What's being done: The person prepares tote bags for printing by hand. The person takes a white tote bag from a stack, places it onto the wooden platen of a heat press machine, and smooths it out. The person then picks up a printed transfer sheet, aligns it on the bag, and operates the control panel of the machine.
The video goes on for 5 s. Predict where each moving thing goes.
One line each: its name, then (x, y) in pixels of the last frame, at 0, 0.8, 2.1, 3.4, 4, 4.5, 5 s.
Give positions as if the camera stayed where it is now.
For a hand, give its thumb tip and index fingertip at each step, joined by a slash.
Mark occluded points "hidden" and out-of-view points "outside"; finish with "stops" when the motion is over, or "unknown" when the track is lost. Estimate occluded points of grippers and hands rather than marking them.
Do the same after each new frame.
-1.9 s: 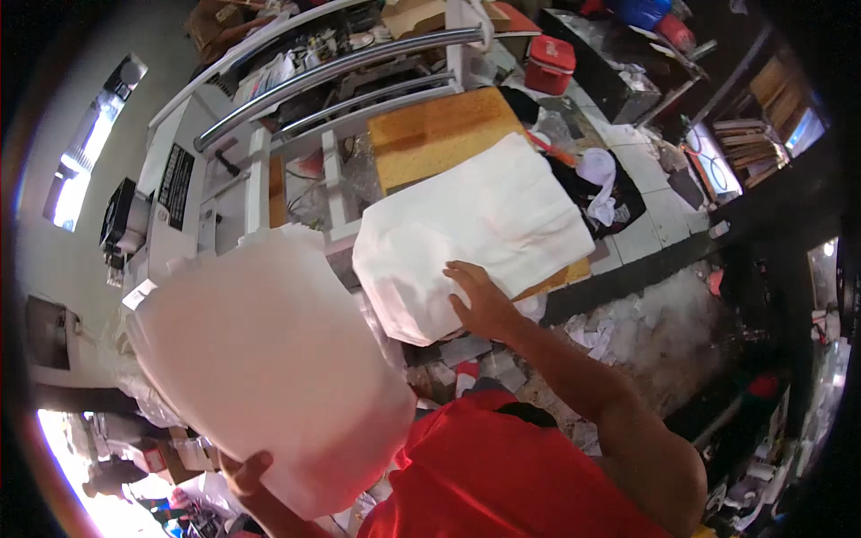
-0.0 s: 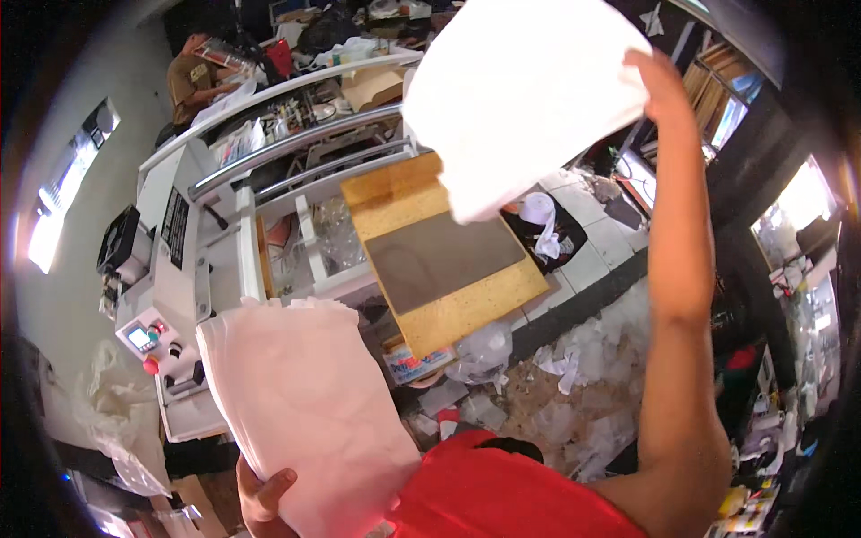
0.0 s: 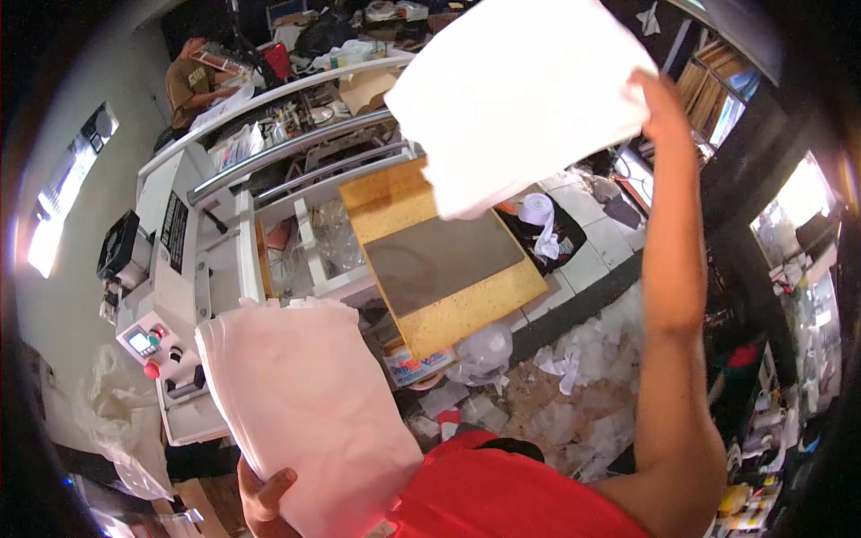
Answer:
thick stack of white tote bags: (309, 410) (329, 360) (344, 351) (446, 319) (445, 321) (384, 466) (315, 509)
smaller stack of white tote bags: (518, 101) (466, 278) (447, 290) (444, 313) hidden hidden hidden
left hand: (294, 471)/(278, 427) (273, 411)/(259, 376) (302, 392)/(283, 359) (368, 312)/(393, 307) (412, 350)/(404, 305) (354, 489)/(381, 472) outside/(335, 536)
right hand: (624, 75)/(614, 72) (538, 300)/(531, 299) (482, 268)/(496, 249) (494, 302)/(502, 285) (520, 291)/(512, 305) (456, 436)/(470, 407) (347, 486)/(348, 456)

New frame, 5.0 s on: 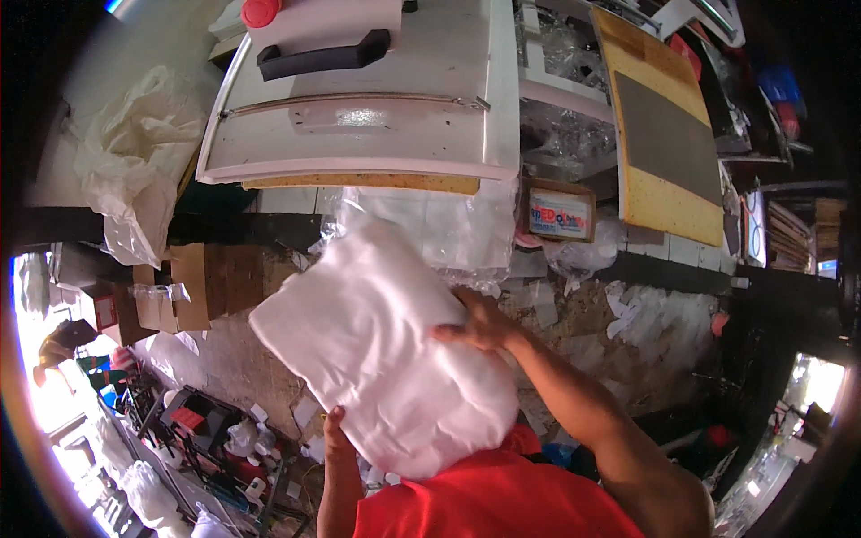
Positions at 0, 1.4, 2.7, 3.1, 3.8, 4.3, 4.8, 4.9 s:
thick stack of white tote bags: (387, 350) (461, 251) (498, 184) stops
white tote bag: hidden hidden (547, 283) (739, 195) (687, 144) (686, 154) stops
left hand: (346, 401)/(360, 380) (365, 226)/(348, 226) (453, 279)/(425, 254) (703, 76)/(681, 60) (631, 150)/(617, 129) (619, 167)/(604, 157) stops
right hand: (442, 330)/(451, 285) (511, 198)/(527, 188) (599, 256)/(605, 238) (766, 157)/(752, 155) (694, 180)/(696, 167) (697, 191)/(699, 182) (699, 195)/(705, 185) (699, 182)/(705, 168)

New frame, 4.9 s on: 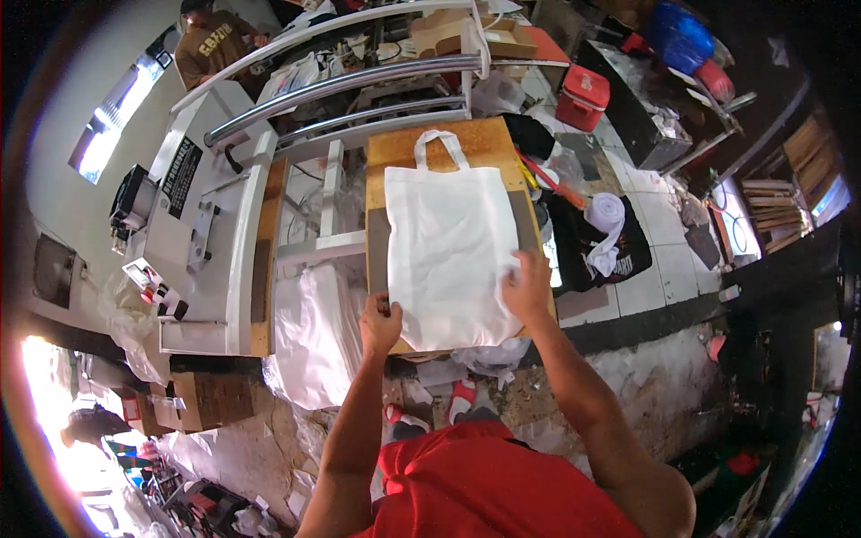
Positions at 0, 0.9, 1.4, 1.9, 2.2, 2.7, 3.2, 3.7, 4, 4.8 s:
printed DepED transfer sheet: hidden hidden hidden hidden hidden hidden (422, 336) (417, 332) (410, 337) (460, 272)
left hand: (396, 300)/(386, 292) (408, 263)/(398, 203) (399, 310)/(386, 306) (400, 313)/(391, 306) (400, 314)/(391, 308) (358, 415)/(356, 413) (357, 522)/(352, 517) (357, 475)/(354, 470) (372, 471)/(369, 465) (408, 285)/(401, 275)
right hand: (509, 267)/(509, 249) (502, 266)/(500, 216) (525, 293)/(537, 286) (519, 291)/(532, 292) (521, 291)/(534, 293) (474, 369)/(478, 364) (430, 331)/(429, 313) (433, 319)/(433, 316) (437, 323)/(436, 320) (527, 246)/(534, 229)

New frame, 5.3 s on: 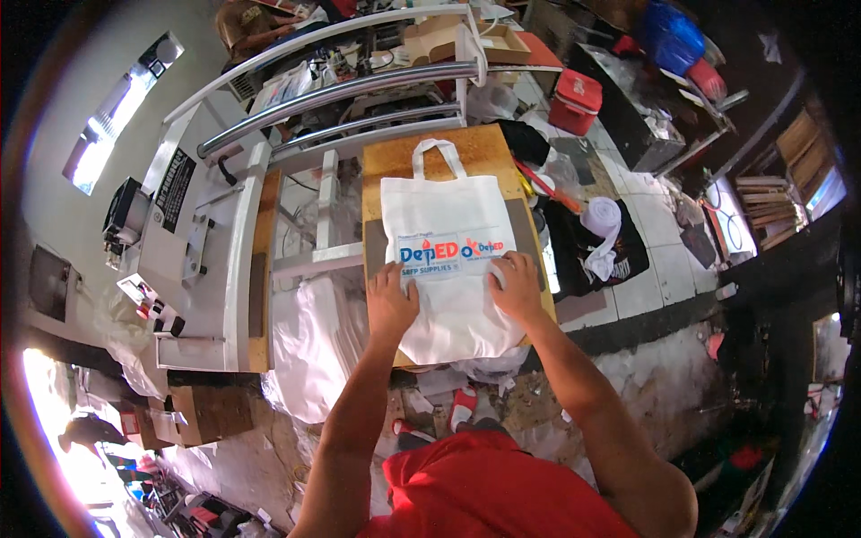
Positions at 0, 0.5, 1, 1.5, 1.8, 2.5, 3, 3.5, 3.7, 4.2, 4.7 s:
sliding heat press head with control panel: (195, 249) (195, 249) (195, 249) (195, 249) (189, 261) (247, 240) (362, 227) (448, 223) (452, 219) (470, 217) (480, 212)
left hand: (409, 281)/(398, 258) (413, 287)/(399, 264) (412, 289)/(401, 268) (297, 309)/(286, 297) (180, 330)/(163, 322) (248, 318)/(241, 313) (398, 315)/(388, 310) (349, 407)/(354, 402) (320, 406)/(316, 400) (301, 377)/(286, 373) (282, 383)/(270, 376)
right hand: (491, 275)/(494, 256) (493, 275)/(496, 254) (493, 275)/(495, 256) (493, 274)/(498, 245) (506, 272)/(516, 243) (506, 270)/(519, 241) (536, 285)/(541, 262) (419, 309)/(445, 303) (452, 291)/(473, 298) (483, 290)/(504, 297) (393, 420)/(411, 413)

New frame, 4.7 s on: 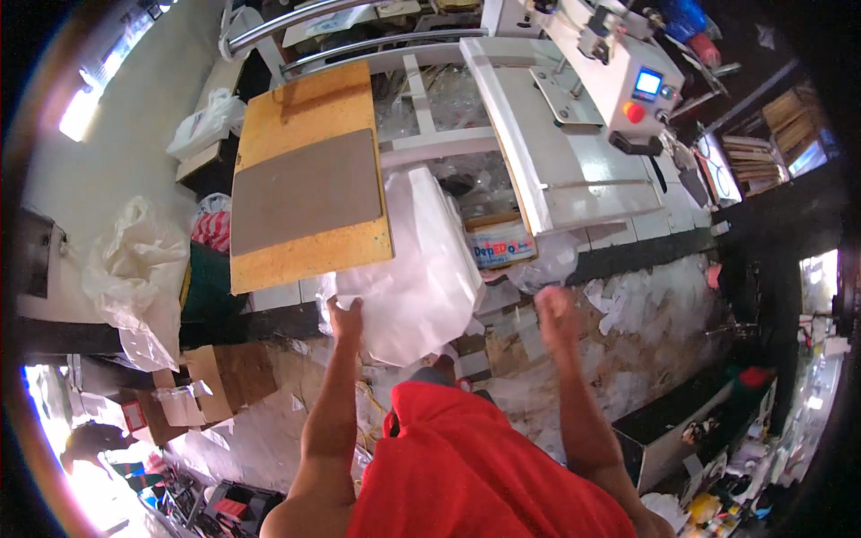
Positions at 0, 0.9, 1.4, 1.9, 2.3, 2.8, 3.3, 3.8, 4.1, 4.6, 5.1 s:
white tote bag: (410, 282) (281, 142) (306, 197) (303, 201) (308, 193) stops
printed DepED transfer sheet: (502, 247) (502, 247) (502, 247) (502, 247) (502, 247) (502, 247) (491, 232) (429, 262) (398, 278) (429, 299) (422, 339)
printed DepED transfer sheet: hidden hidden hidden hidden hidden hidden hidden hidden hidden (488, 335) (517, 282)
left hand: (358, 298)/(337, 295) (198, 198)/(196, 183) (260, 228)/(254, 215) (258, 232)/(251, 219) (217, 268)/(214, 262) (306, 449)/(303, 447) (337, 387)/(334, 381) (390, 280)/(379, 238) (354, 266)/(350, 252) (391, 272)/(392, 266) (376, 322)/(381, 320)
right hand: (539, 294)/(547, 288) (339, 142)/(327, 120) (369, 215)/(366, 199) (366, 217)/(368, 199) (431, 230)/(435, 223) (497, 252)/(496, 238) (514, 233)/(513, 225) (464, 238)/(461, 232) (416, 253)/(419, 247) (506, 308)/(504, 306) (539, 271)/(541, 272)

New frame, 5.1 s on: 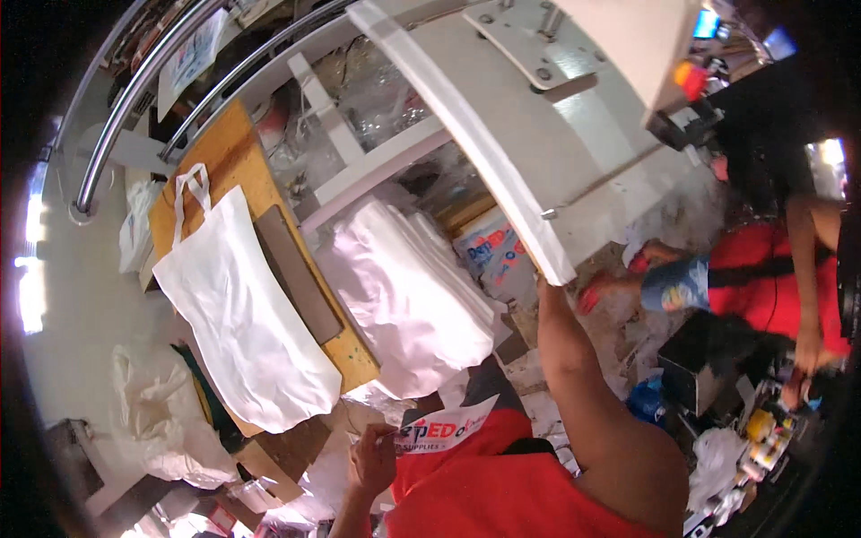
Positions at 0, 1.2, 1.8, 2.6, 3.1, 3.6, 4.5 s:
printed DepED transfer sheet: (437, 429) (225, 325) (230, 319) (236, 311) (236, 311) (236, 311) hidden
printed DepED transfer sheet: (509, 266) (482, 233) stops
sliding heat press head with control panel: (579, 87) (579, 87) (579, 87) (579, 87) (554, 23) (397, 86) (189, 313)
left hand: (382, 435)/(386, 429) (225, 360)/(204, 344) (228, 359)/(208, 343) (218, 435)/(208, 429) (327, 461)/(326, 460) (324, 438)/(325, 439) (388, 473)/(391, 469)
right hand: (530, 244)/(531, 241) (273, 315)/(262, 292) (276, 315)/(263, 293) (561, 155)/(587, 124) (614, 113)/(631, 95) (388, 276)/(424, 264) (469, 268)/(463, 259)

